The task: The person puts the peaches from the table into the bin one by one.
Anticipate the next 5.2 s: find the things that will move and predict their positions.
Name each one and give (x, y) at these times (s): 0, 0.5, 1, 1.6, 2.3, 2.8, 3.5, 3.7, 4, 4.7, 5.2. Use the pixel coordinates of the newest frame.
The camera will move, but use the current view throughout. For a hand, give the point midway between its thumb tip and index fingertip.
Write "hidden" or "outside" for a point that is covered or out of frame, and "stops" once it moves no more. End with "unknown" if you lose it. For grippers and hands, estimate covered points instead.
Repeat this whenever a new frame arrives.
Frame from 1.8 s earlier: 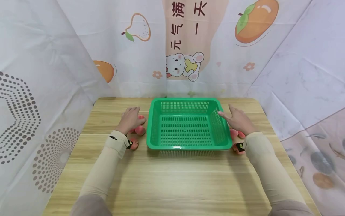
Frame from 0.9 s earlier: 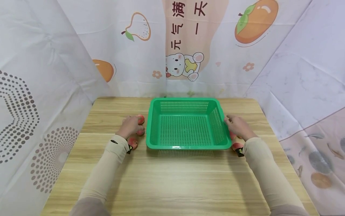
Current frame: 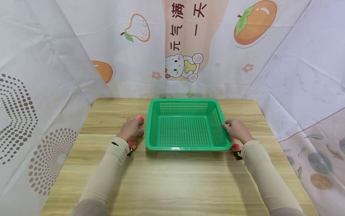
pink peach: (140, 132) (140, 132) (141, 132) (141, 132) (142, 131) (142, 131) (142, 130) (141, 128) (140, 125) (139, 118) (139, 114)
left hand: (144, 128) (142, 131) (141, 133) (141, 134) (143, 134) (143, 134) (144, 133) (143, 130) (141, 124) (140, 116) (141, 114)

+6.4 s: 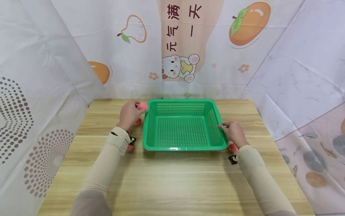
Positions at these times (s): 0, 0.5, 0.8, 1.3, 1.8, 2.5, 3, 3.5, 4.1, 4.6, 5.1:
pink peach: (142, 108) (146, 106) (148, 106) (152, 106) (156, 107) (159, 107) (161, 109) (163, 112) (164, 115) (165, 118) (165, 119)
left hand: (145, 106) (148, 105) (150, 105) (155, 105) (159, 106) (162, 107) (164, 109) (165, 113) (165, 116) (165, 118) (165, 119)

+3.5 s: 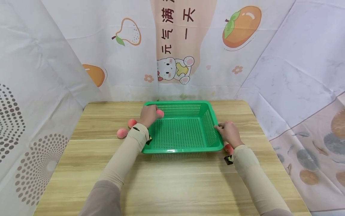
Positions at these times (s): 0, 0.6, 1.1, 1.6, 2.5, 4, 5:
pink peach: (159, 115) (160, 117) (161, 120) stops
left hand: (161, 115) (161, 118) (162, 121) (161, 121) (162, 119) (156, 105) (143, 102)

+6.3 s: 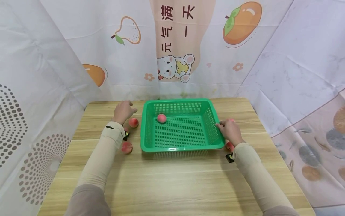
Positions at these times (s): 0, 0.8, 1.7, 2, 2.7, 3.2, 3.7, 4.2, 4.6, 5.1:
left hand: (136, 107) (135, 112) (136, 118) (135, 119) (135, 121) (135, 121) (135, 121) (134, 120) stops

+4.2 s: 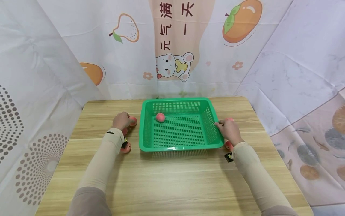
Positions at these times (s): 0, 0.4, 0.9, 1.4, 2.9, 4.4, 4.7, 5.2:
pink peach: (133, 122) (132, 120) (132, 118) (132, 118) (131, 112) (132, 106) (133, 105) (134, 103)
left hand: (132, 119) (132, 117) (131, 116) (132, 115) (132, 111) (134, 104) (135, 103) (136, 100)

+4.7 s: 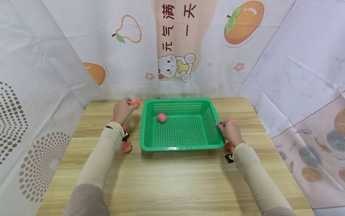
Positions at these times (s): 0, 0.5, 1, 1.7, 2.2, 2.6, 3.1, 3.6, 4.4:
pink peach: (135, 105) (136, 103) (139, 100) (143, 99) (146, 98) (149, 98) (151, 97) (153, 98) (154, 98)
left hand: (137, 103) (138, 100) (140, 98) (145, 97) (149, 96) (151, 96) (153, 96) (156, 96) (157, 96)

